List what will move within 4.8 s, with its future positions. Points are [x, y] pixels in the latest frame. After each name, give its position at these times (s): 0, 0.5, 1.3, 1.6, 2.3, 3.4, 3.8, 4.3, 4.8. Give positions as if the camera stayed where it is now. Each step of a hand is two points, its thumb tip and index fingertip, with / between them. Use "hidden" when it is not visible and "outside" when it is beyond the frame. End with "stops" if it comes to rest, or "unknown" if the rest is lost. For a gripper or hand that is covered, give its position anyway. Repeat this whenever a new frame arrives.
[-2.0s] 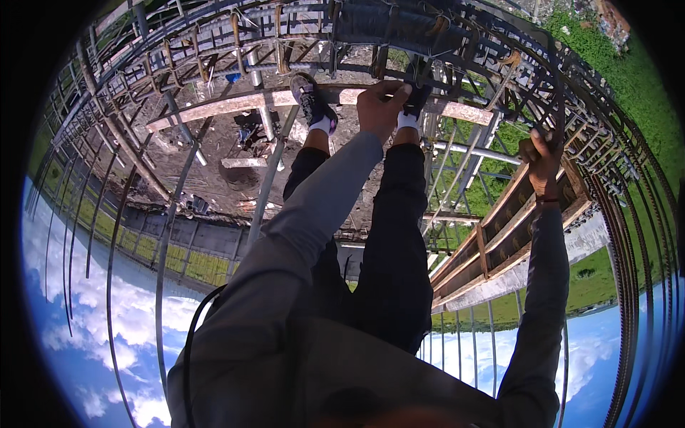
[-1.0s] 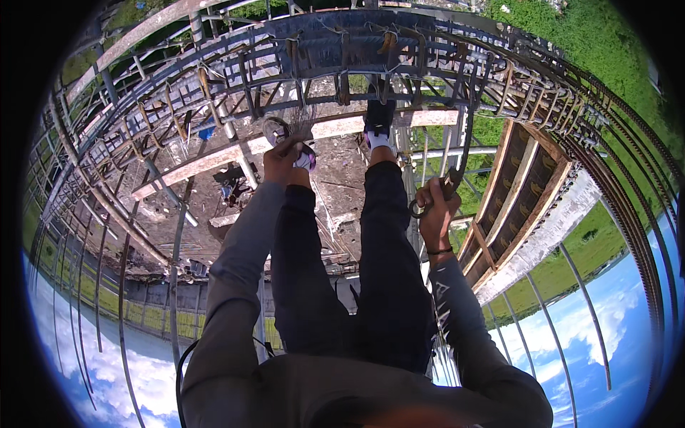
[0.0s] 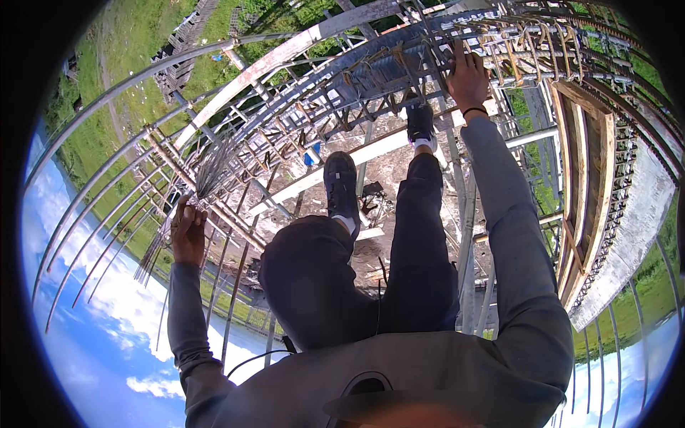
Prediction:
rebar tying hook with loop handle: [446, 56] [438, 54] [434, 37] [537, 100] [522, 119] [521, 215] [492, 165] [500, 173] [482, 164]
bundle of tie wires: [213, 169] [237, 151] outside [465, 5] hidden hidden hidden hidden hidden
left hand: [187, 213]/[187, 194] [178, 173]/[190, 159] outside outside/[481, 7] [484, 4]/[476, 3] [485, 10]/[492, 8] [456, 7]/[465, 9] [470, 8]/[460, 1] [478, 9]/[474, 6]
right hand: [452, 72]/[458, 40] [445, 69]/[450, 40] [456, 75]/[461, 43] [503, 108]/[506, 100] [485, 121]/[482, 112] [499, 195]/[500, 185] [469, 159]/[468, 150] [470, 168]/[468, 158] [463, 155]/[462, 146]

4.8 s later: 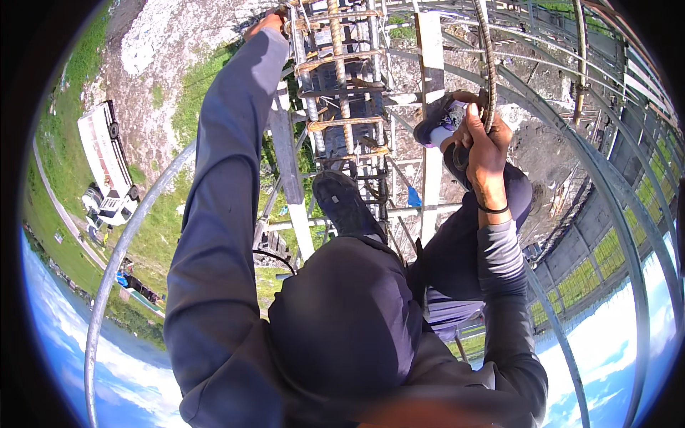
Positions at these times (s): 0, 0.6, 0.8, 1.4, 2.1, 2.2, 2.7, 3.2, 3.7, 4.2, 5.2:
rebar tying hook with loop handle: [491, 86] [470, 83] [455, 95] [455, 82] [407, 51] [378, 54] [373, 92] [380, 77] [387, 139] [425, 115] [419, 218]
piece of tie wire: hidden hidden hidden [169, 76] [351, 116] [368, 128] [370, 147] [358, 135] [352, 164] [328, 142] [331, 160]
left hand: [284, 8]/[281, 11] [273, 19]/[276, 21] [252, 19]/[254, 22] [154, 61]/[154, 72] [322, 113]/[304, 109] [355, 135]/[348, 126] [370, 148]/[369, 151] [325, 150]/[332, 133] [302, 127]/[312, 117] [307, 166]/[313, 168] [311, 147]/[312, 157]
right hand: [469, 107]/[457, 99] [448, 97]/[432, 92] [432, 98]/[417, 94] [437, 98]/[422, 96] [395, 95]/[377, 88] [382, 105]/[378, 103] [389, 133]/[387, 127] [402, 121]/[405, 116] [389, 187]/[374, 179] [415, 147]/[413, 143] [432, 236]/[422, 236]

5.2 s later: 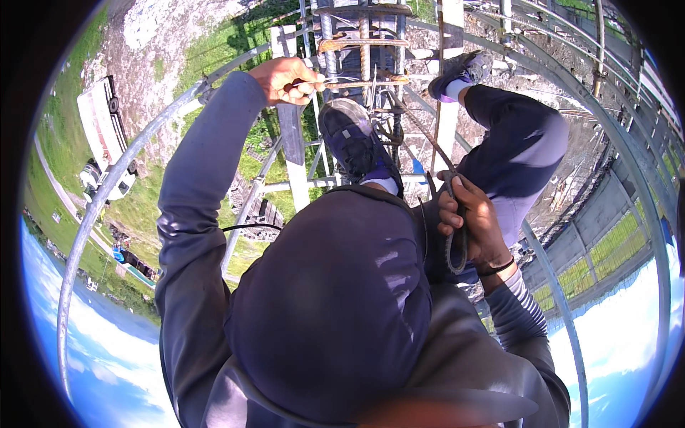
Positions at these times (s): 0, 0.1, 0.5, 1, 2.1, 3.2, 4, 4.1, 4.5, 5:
rebar tying hook with loop handle: [442, 156] [441, 157] [433, 168] [427, 155] [470, 136] [452, 134] [439, 146] [440, 154] [452, 154] [476, 122]
piece of tie wire: [345, 79] [344, 79] [371, 98] [378, 105] [380, 92] [375, 91] hidden hidden hidden [369, 87]
left hand: [321, 74]/[320, 85] [320, 72]/[318, 83] [386, 115]/[391, 127] [389, 110]/[411, 114] [396, 104]/[400, 109] [336, 2]/[346, 4] [391, 95]/[378, 85] [397, 97]/[392, 84] [379, 64]/[359, 64] [366, 88]/[355, 73]
right hand: [458, 177]/[445, 179] [457, 174]/[439, 177] [452, 177]/[445, 190] [453, 183]/[450, 155] [492, 158]/[488, 158] [503, 155]/[500, 141] [499, 144]/[496, 137] [498, 151]/[495, 142] [511, 165]/[508, 152] [531, 145]/[534, 132]

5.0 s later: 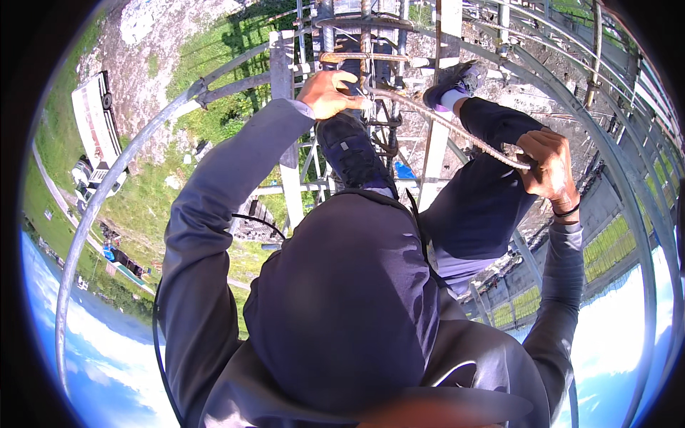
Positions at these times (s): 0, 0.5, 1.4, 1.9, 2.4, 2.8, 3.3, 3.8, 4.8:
rebar tying hook with loop handle: [471, 138] [469, 47] [558, 35] [542, 50] [537, 34] [539, 43] [432, 38] [416, 47] [473, 43]
left hand: [363, 99]/[353, 83] [371, 89]/[354, 98] outside outside outside outside [398, 101]/[406, 41] [394, 84]/[388, 85] [384, 98]/[387, 120]
right hand: [523, 161]/[526, 150] [468, 79]/[480, 88] [535, 72]/[517, 76] [521, 67]/[506, 73] [517, 61]/[501, 68] [502, 65]/[487, 62] [417, 71]/[407, 80] [417, 78]/[417, 74] [437, 82]/[425, 69]

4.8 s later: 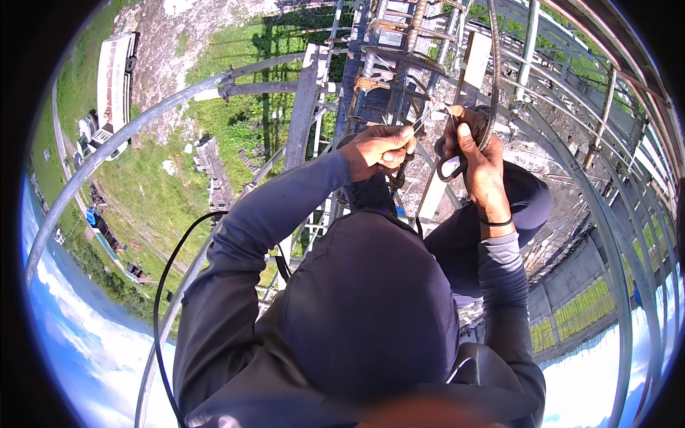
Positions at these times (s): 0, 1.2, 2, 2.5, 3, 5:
rebar tying hook with loop handle: [496, 96] [477, 150] [472, 159] [481, 143] [502, 113] [495, 122]
piece of tie wire: [428, 114] [402, 104] [385, 94] [400, 95] [412, 95] hidden
left hand: [406, 130]/[405, 152] [394, 112]/[407, 116] [371, 99]/[381, 116] [407, 96]/[444, 95] [427, 87]/[444, 92] [425, 87]/[424, 78]
right hand: [458, 125]/[449, 112] [483, 183]/[476, 171] [485, 186]/[470, 179] [494, 171]/[487, 173] [534, 140]/[532, 129] [528, 125]/[533, 127]

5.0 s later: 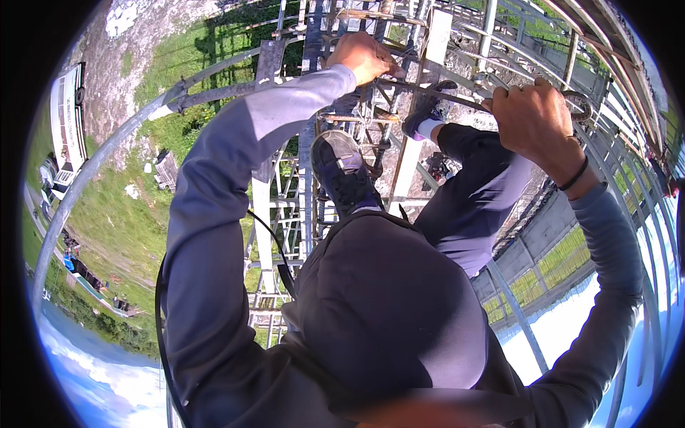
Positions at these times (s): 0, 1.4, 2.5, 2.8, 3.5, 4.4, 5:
rebar tying hook with loop handle: [471, 104] [510, 138] [443, 80] [396, 78] [475, 98] [447, 133] [439, 134]
piece of tie wire: hidden hidden [406, 122] [380, 114] [394, 113] [359, 71] [354, 81]
left hand: [394, 73]/[391, 64] outside [383, 122]/[388, 114] [359, 120]/[362, 120] [364, 124]/[369, 133] [339, 46]/[333, 57] [306, 38]/[306, 43]
right hand: [505, 105]/[509, 106] [503, 164]/[513, 167] [429, 122]/[425, 116] [402, 112]/[405, 104] [451, 135]/[434, 127] [460, 151]/[440, 144] [453, 145]/[432, 141]

